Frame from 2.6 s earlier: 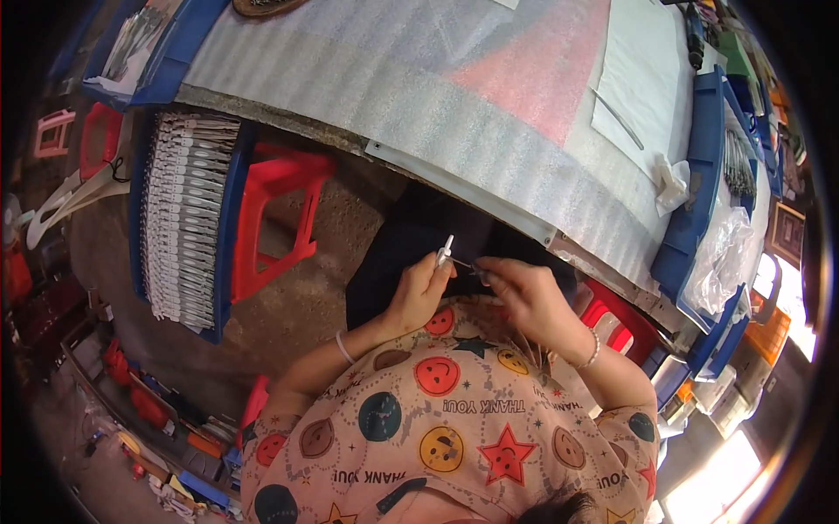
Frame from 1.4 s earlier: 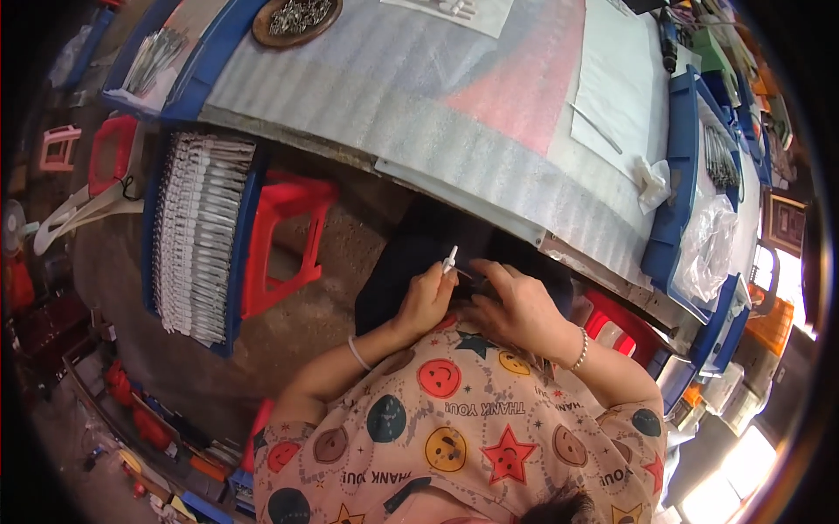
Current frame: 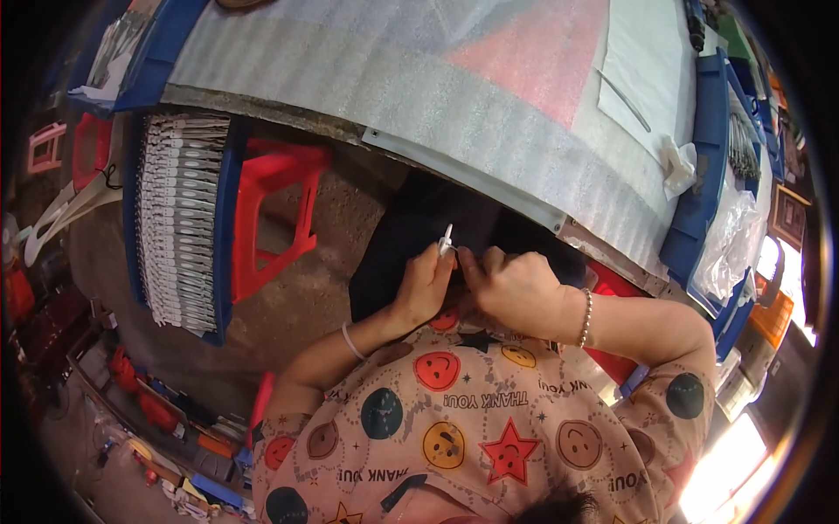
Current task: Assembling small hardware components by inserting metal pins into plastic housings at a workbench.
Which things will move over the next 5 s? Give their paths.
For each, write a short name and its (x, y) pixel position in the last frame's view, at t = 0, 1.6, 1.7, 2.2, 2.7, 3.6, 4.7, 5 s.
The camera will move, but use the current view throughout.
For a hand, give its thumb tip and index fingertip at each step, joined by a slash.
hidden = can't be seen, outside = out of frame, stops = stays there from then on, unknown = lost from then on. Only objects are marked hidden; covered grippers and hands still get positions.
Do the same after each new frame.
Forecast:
metal drawing compass with white head: (444, 245) (447, 233) (447, 235) (446, 256) (464, 249) (459, 257) (459, 268) (452, 252)
small screwdriver: (458, 250) (467, 237) (466, 238) (501, 256) stops
left hand: (451, 254)/(447, 261) (452, 246)/(449, 249) (452, 248)/(449, 250) (459, 269)/(464, 252) (450, 266)/(453, 251) (447, 272)/(448, 265) (446, 284)/(448, 276) (440, 265)/(440, 259)
right hand: (485, 293)/(472, 253) (482, 262)/(468, 246) (485, 262)/(468, 248) (453, 294)/(446, 298) (444, 285)/(451, 299) (435, 294)/(446, 310) (440, 308)/(447, 320) (430, 287)/(439, 303)

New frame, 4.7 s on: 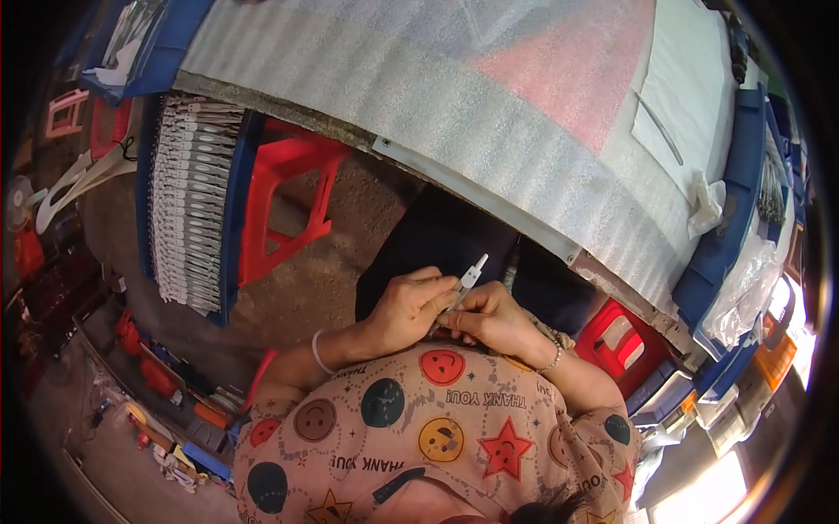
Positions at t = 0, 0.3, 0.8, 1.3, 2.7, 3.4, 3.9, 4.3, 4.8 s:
metal drawing compass with white head: (468, 280) (463, 263) (453, 271) (448, 282) (458, 263) (463, 265) (464, 263) (461, 259) (457, 253)
small screwdriver: (510, 272) (510, 272) (510, 272) (510, 272) (499, 291) (492, 286) (481, 279) (473, 268) (486, 266)
left hand: (452, 295)/(456, 287) (449, 276)/(449, 269) (437, 288)/(436, 282) (439, 280)/(472, 271) (461, 271)/(476, 281) (468, 274)/(468, 284) (468, 272)/(460, 274) (466, 269)/(459, 271) (459, 262)/(458, 268)
right hand: (443, 318)/(449, 330) (436, 297)/(443, 313) (436, 309)/(434, 323) (429, 316)/(421, 319) (518, 329)/(510, 295) (513, 317)/(502, 287) (501, 310)/(491, 285) (495, 309)/(481, 279) (495, 305)/(493, 273)

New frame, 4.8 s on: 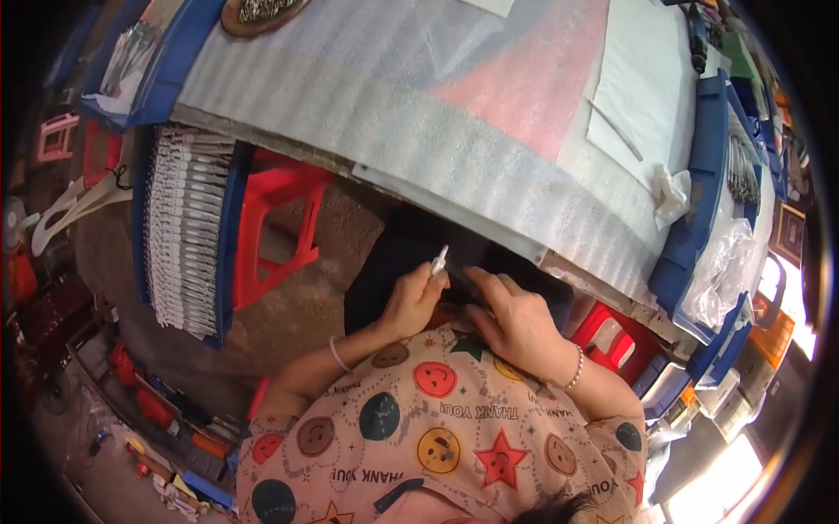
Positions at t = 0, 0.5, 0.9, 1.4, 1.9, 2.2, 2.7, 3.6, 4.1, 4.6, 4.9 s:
metal drawing compass with white head: (438, 265) (438, 268) (438, 270) (438, 268) (436, 253) (412, 264) (422, 280) (423, 287) (445, 307) (432, 316) (437, 317)
small screwdriver: (465, 274) (461, 284) (460, 281) (453, 274) (454, 263) (474, 289) (469, 276) stops
crumpled white tissue: (671, 194) (671, 194) (671, 194) (671, 194) (671, 194) (671, 194) (679, 191) (447, 277) (479, 259) (449, 278) (445, 301)
left hand: (441, 274)/(440, 279) (444, 280)/(446, 291) (444, 278)/(443, 288) (443, 274)/(440, 277) (441, 266)/(435, 270) (417, 273)/(429, 283) (423, 291)/(439, 283) (433, 305)/(427, 298) (439, 305)/(457, 318) (420, 331)/(418, 316) (426, 335)/(422, 324)
right hand: (477, 310)/(472, 280) (484, 320)/(470, 289) (477, 313)/(470, 281) (471, 301)/(462, 272) (471, 287)/(461, 262) (482, 318)/(477, 287) (704, 235)/(713, 212) (455, 318)/(453, 313) (493, 294)/(488, 271) (469, 298)/(460, 281) (469, 314)/(454, 300)

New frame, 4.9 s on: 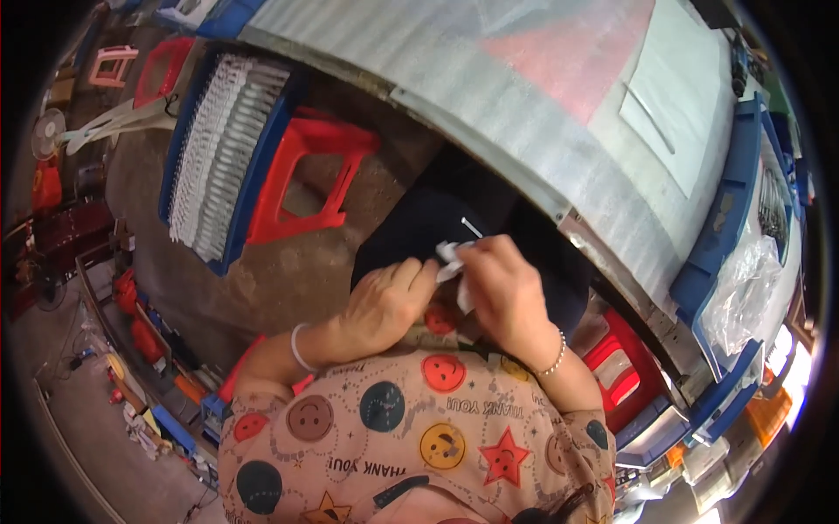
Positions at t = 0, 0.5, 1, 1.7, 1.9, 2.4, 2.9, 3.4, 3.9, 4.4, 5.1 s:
metal drawing compass with white head: (443, 274) (447, 282) (443, 287) (463, 299) (464, 301) (457, 266) (187, 246) (206, 249) stops
small screwdriver: (477, 233) (477, 233) (477, 233) (477, 233) (477, 233) (477, 233) (477, 233) (477, 233) (477, 233) (477, 233) (507, 244)
crumpled white tissue: (455, 259) (469, 257) (688, 244) (682, 210) stops
left hand: (428, 290)/(426, 278) (434, 291)/(448, 305) (431, 301)/(452, 309) (450, 311)/(469, 324) (452, 313)/(468, 325) (449, 283)/(466, 288) (185, 247)/(187, 234) (197, 245)/(197, 246) (207, 247)/(204, 250) (206, 250)/(203, 247) (201, 244)/(193, 248)
right hand: (476, 273)/(463, 251) (479, 284)/(465, 259) (690, 277)/(706, 252) (509, 259)/(493, 255) (506, 260)/(490, 258) (504, 248)/(493, 227) (425, 264)/(419, 263) (406, 270)/(402, 266) (409, 272)/(402, 267) (404, 275)/(396, 266) (500, 243)/(504, 203)

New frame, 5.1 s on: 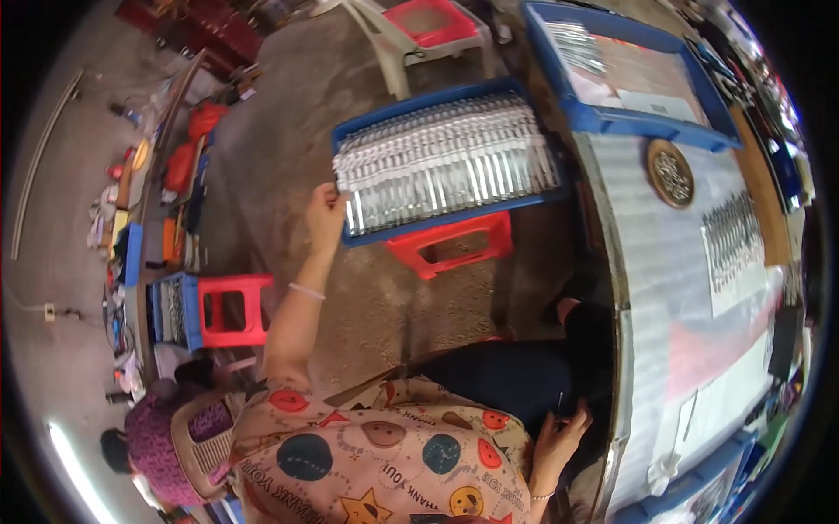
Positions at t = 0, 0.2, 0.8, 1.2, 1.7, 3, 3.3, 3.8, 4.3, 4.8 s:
metal drawing compass with white head: (346, 200) (347, 200) (490, 388) (497, 390) (506, 406) (538, 422) (538, 423) (537, 424) (536, 431) (527, 365)
crumpled white tissue: (663, 472) (663, 472) (663, 472) (663, 472) (663, 472) (579, 432) (565, 436) (566, 432) (652, 473) (672, 472)
left hand: (344, 195)/(333, 188) (350, 199)/(338, 190) (482, 396)/(490, 400) (489, 398)/(495, 404) (513, 397)/(504, 420) (546, 432)/(540, 438) (528, 444)/(528, 440) (535, 442)/(534, 438) (530, 436)/(535, 445) (522, 374)/(532, 376)
right hand: (554, 417)/(581, 398) (558, 417)/(584, 398) (560, 420)/(571, 408) (559, 423)/(567, 412) (558, 430)/(564, 418) (563, 454)/(578, 445) (547, 456)/(562, 448) (553, 451)/(566, 440) (640, 484)/(653, 472) (629, 485)/(637, 471)

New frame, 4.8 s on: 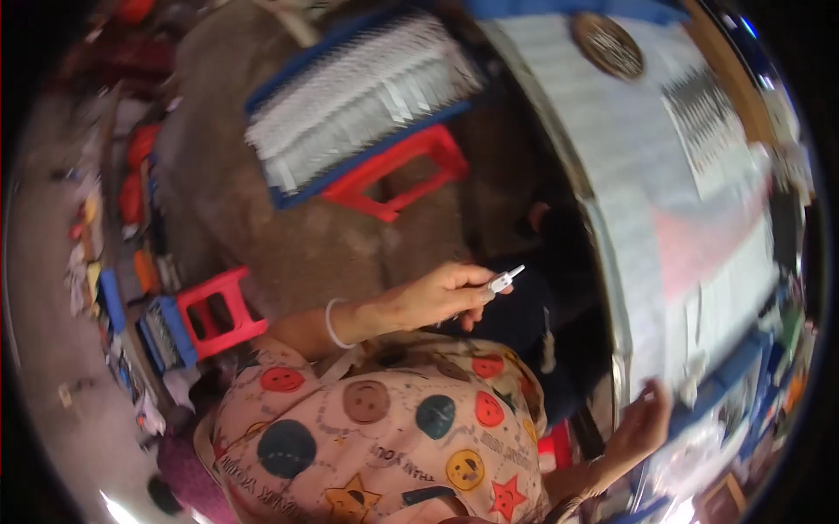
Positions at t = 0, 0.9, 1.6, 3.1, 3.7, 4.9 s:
metal drawing compass with white head: (497, 284) (276, 161) (282, 165) hidden hidden hidden
small screwdriver: (548, 345) (551, 337) (550, 337) (553, 335) (549, 323) hidden
left hand: (492, 296)/(506, 296) (270, 155)/(268, 153) (278, 160)/(272, 154) (574, 299)/(588, 282) (464, 211)/(474, 204) (722, 103)/(731, 110)
right hand: (644, 403)/(649, 386) (553, 345)/(559, 337) (552, 344)/(559, 335) (543, 338)/(555, 324) (541, 331)/(546, 315) (510, 324)/(510, 309)

